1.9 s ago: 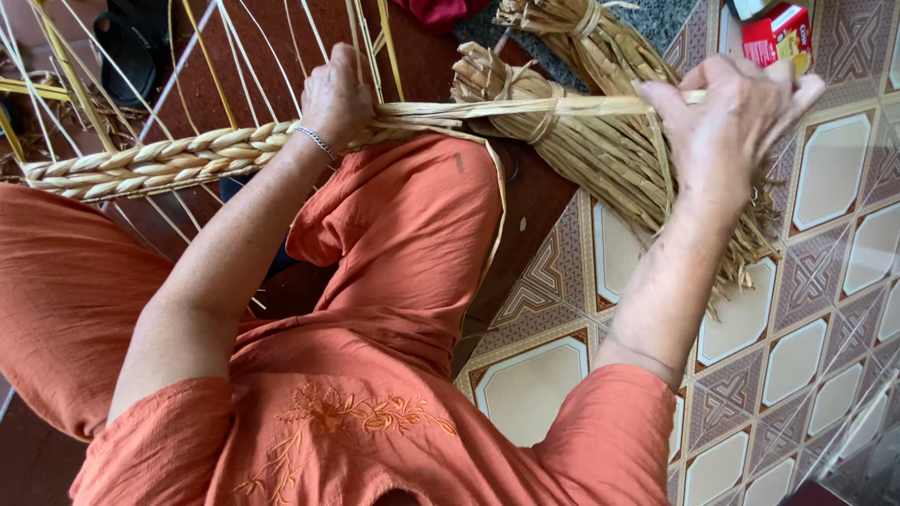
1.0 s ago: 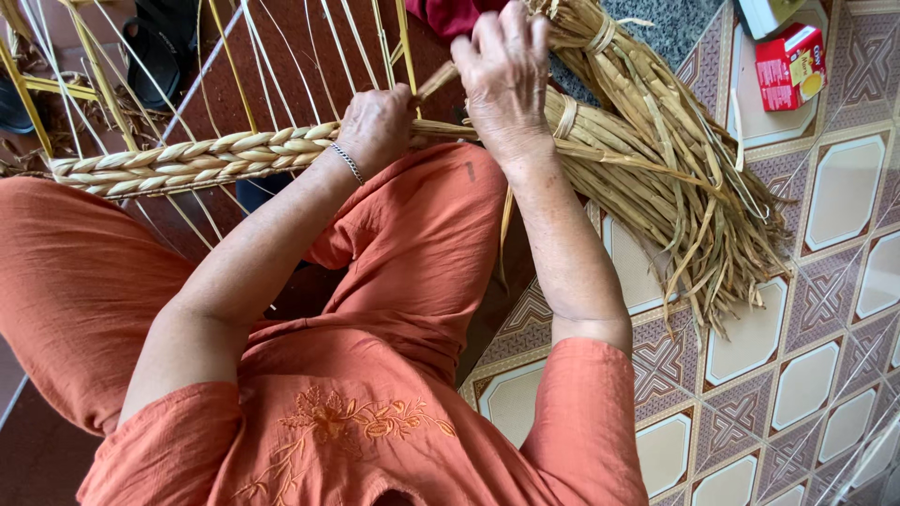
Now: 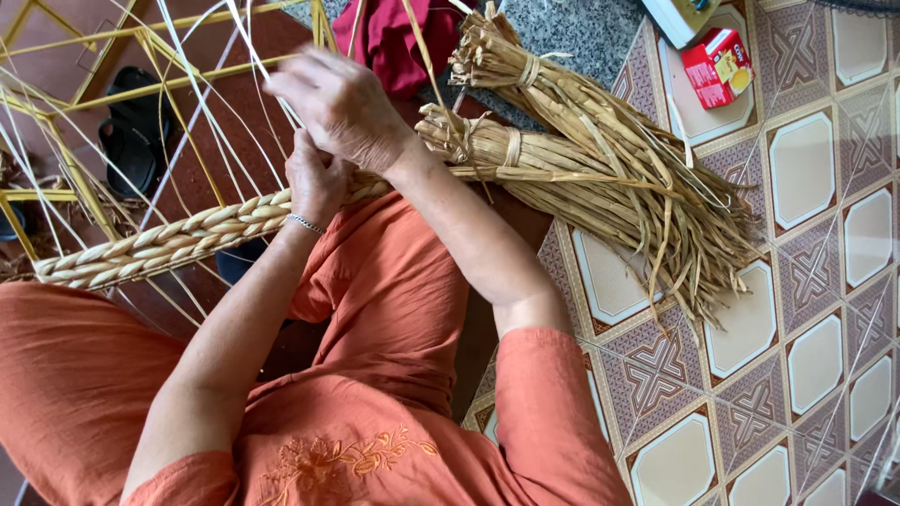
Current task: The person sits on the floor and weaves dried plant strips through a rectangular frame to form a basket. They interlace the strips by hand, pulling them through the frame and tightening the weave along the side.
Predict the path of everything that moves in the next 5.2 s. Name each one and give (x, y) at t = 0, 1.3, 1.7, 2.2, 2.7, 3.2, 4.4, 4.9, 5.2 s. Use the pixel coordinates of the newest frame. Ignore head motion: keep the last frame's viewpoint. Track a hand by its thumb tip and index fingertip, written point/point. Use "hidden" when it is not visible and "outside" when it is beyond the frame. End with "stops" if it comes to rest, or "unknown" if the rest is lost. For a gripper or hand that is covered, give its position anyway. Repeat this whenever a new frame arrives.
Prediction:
yellow basket frame with braided weave: (183, 176) (209, 191) (214, 190) (209, 191) (209, 185) (199, 183) (186, 167) (179, 176) (183, 182)
long flat tan weaving strand: (422, 49) (392, 99) (354, 106) (369, 108) (383, 94) (414, 97) (444, 151) (508, 169) (587, 179)
left hand: (348, 147)/(324, 143) (367, 106)/(382, 69) (272, 66)/(280, 81) (311, 221)/(326, 192) (308, 208)/(317, 185) (300, 215)/(309, 189) (362, 157)/(348, 164) (366, 157)/(353, 149) (369, 163)/(355, 158)
right hand: (305, 73)/(294, 76) (385, 140)/(385, 134) (415, 141)/(404, 131) (403, 125)/(399, 117) (423, 102)/(414, 110) (478, 100)/(461, 114) (502, 162)/(500, 143) (595, 161)/(578, 159) (715, 144)/(782, 171)

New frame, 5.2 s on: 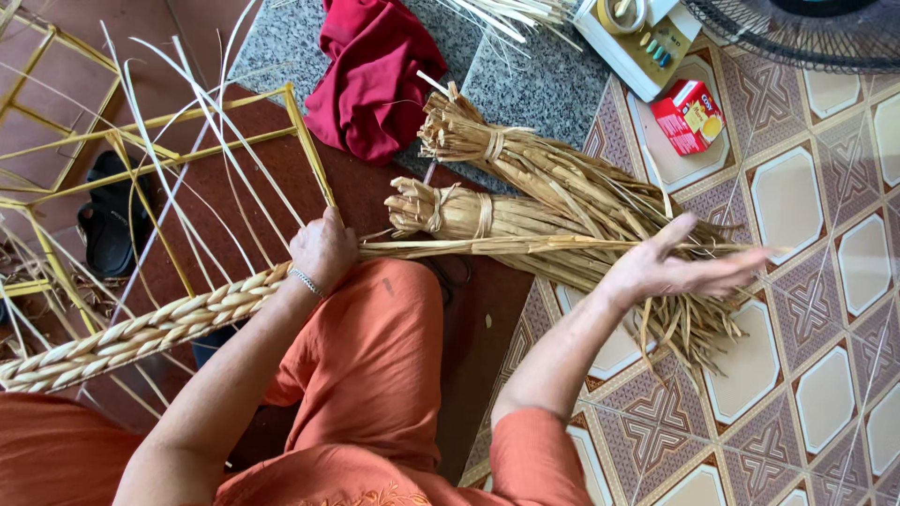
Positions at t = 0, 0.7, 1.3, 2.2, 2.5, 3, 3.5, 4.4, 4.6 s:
yellow basket frame with braided weave: (162, 260) (166, 266) (161, 252) (148, 284) stops
tied bundle of thin pale strips: (506, 11) (506, 11) outside (278, 106) (284, 82) (405, 158) outside outside outside
small knotted bunch of thin fibres: hidden hidden hidden outside outside (19, 362) (20, 463) outside outside
long flat tan weaving strand: (562, 245) (481, 228) stops
left hand: (348, 231)/(335, 226) (346, 252)/(333, 228) (354, 228)/(338, 208) outside/(27, 70) outside outside outside outside outside
right hand: (687, 209)/(759, 235) (466, 46)/outside outside (414, 225)/(416, 208) (410, 222)/(417, 184) (475, 302)/(477, 279) (300, 328)/(298, 284) (253, 321)/(257, 334) (257, 320)/(256, 343)

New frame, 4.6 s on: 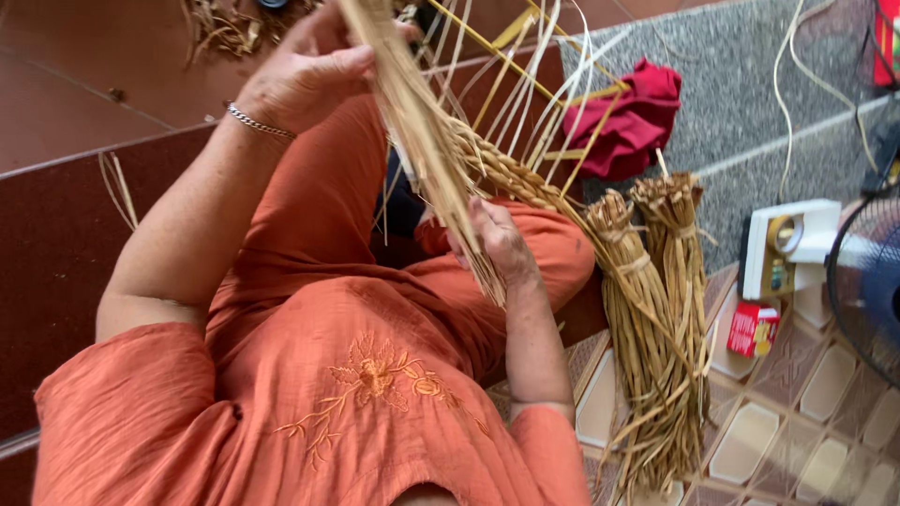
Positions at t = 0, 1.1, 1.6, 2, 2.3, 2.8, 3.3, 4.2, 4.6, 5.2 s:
tied bundle of thin pale strips: (408, 105) (126, 1) (34, 193) (165, 77) stops
small knotted bunch of thin fibres: (118, 193) (118, 193) (118, 193) (118, 193) (118, 193) (118, 193) (118, 193) (163, 232) (204, 153) (263, 197)
single thin pale strip: hidden (574, 158) (529, 163) (474, 142) (479, 175) (485, 297) (577, 175) (587, 170) (543, 71) (412, 92)
left hand: (364, 55)/outside (41, 19)/outside (37, 202)/(53, 206) (334, 98)/(345, 75) (483, 127)/(483, 130) (517, 183)/(526, 181) (443, 69)/(452, 67) (181, 246)/(159, 253) (217, 187)/(207, 191) (262, 206)/(253, 202)
right hand: (471, 200)/(443, 211) (585, 201)/(589, 199) (545, 214)/(543, 210) (532, 240)/(534, 236) (520, 274)/(520, 268) (498, 267)/(495, 264) (542, 230)/(545, 221) (575, 199)/(570, 202) (501, 160)/(497, 153) (381, 107)/(383, 111)

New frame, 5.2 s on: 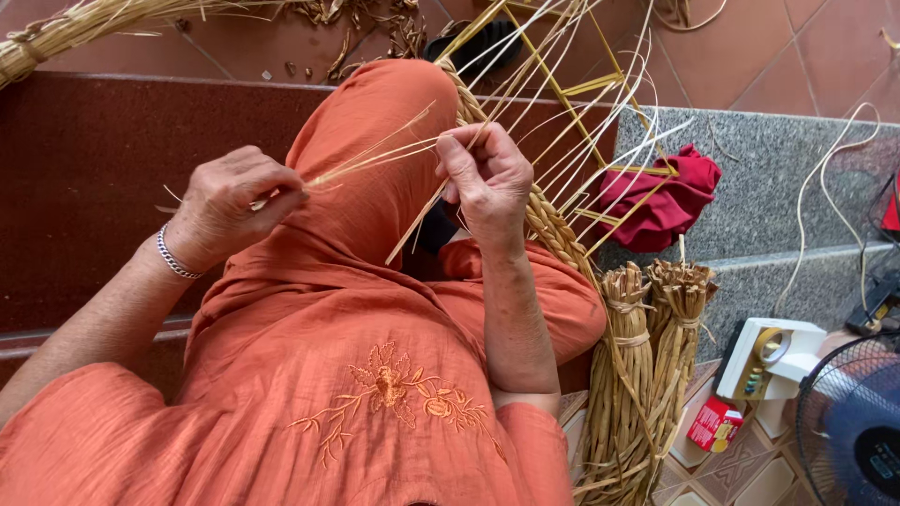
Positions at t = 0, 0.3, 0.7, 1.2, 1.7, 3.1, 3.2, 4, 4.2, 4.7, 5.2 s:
yellow basket frame with braided weave: (555, 155) (555, 155) (555, 155) (555, 155) (555, 155) (555, 155) (555, 155) (477, 159) (464, 140) (472, 144) (471, 149)
small knotted bunch of thin fibres: (307, 186) (229, 165) (224, 198) hidden hidden hidden hidden hidden hidden hidden hidden
single thin pale strip: (485, 134) (612, 120) (605, 202) (539, 237) (542, 238) (528, 290) (524, 296) (564, 383) (566, 392) (547, 384) (505, 383)
left hand: (299, 191)/(292, 185) (219, 171)/(209, 174) (208, 170)/(201, 157) (487, 133)/(503, 138) (560, 151)/(568, 157) (566, 215)/(561, 223) (570, 216)/(564, 225) (546, 276)/(549, 275) (518, 273)/(523, 272) (531, 267)/(526, 270) (497, 244)/(518, 235)
right hand: (452, 138)/(451, 142) (576, 118)/(571, 128) (600, 184)/(595, 185) (523, 229)/(519, 231) (531, 252)/(518, 240) (514, 305)/(517, 288) (515, 309)/(514, 293) (567, 380)/(569, 376) (560, 391)/(561, 388) (535, 387)/(536, 385) (487, 381)/(487, 376)

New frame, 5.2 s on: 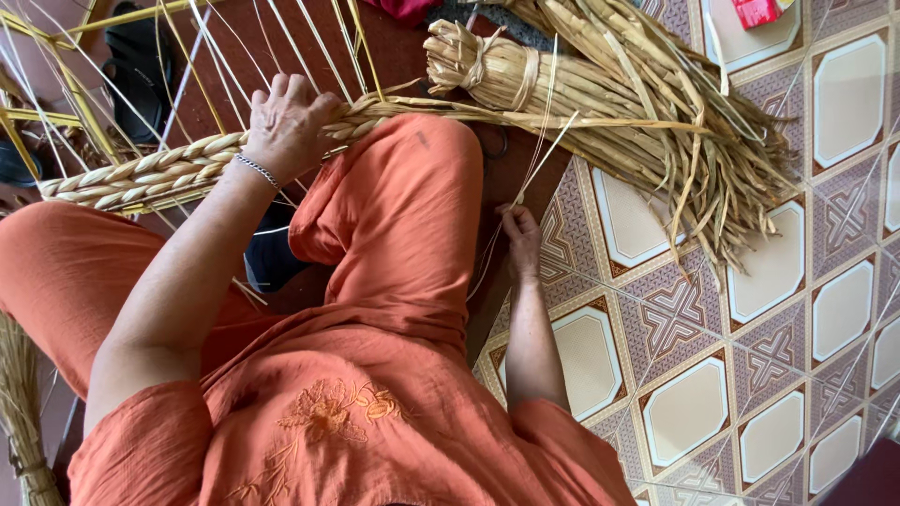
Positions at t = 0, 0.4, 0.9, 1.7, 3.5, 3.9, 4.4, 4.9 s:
yellow basket frame with braided weave: (197, 119) (194, 109) (206, 99) (215, 95) (199, 104) (194, 112) stops
single thin pale strip: (520, 197) (519, 200) (532, 194) (581, 141) (450, 158) (459, 156) (461, 155) (466, 159)
long flat tan weaving strand: (548, 122) (548, 122) (548, 122) (516, 134) (441, 30) (517, 60) (520, 62) (517, 70)
left hand: (337, 137)/(337, 106) (327, 122)/(335, 89) (401, 116)/(400, 106) (474, 142)/(485, 135) outside/(423, 2) (396, 93)/(393, 81) (413, 92)/(399, 79) (396, 92)/(388, 87)
right hand: (506, 214)/(502, 212) (504, 211)/(502, 208) (512, 207)/(514, 202) (548, 166)/(550, 157) (380, 118)/(382, 111) (383, 120)/(384, 116) stops

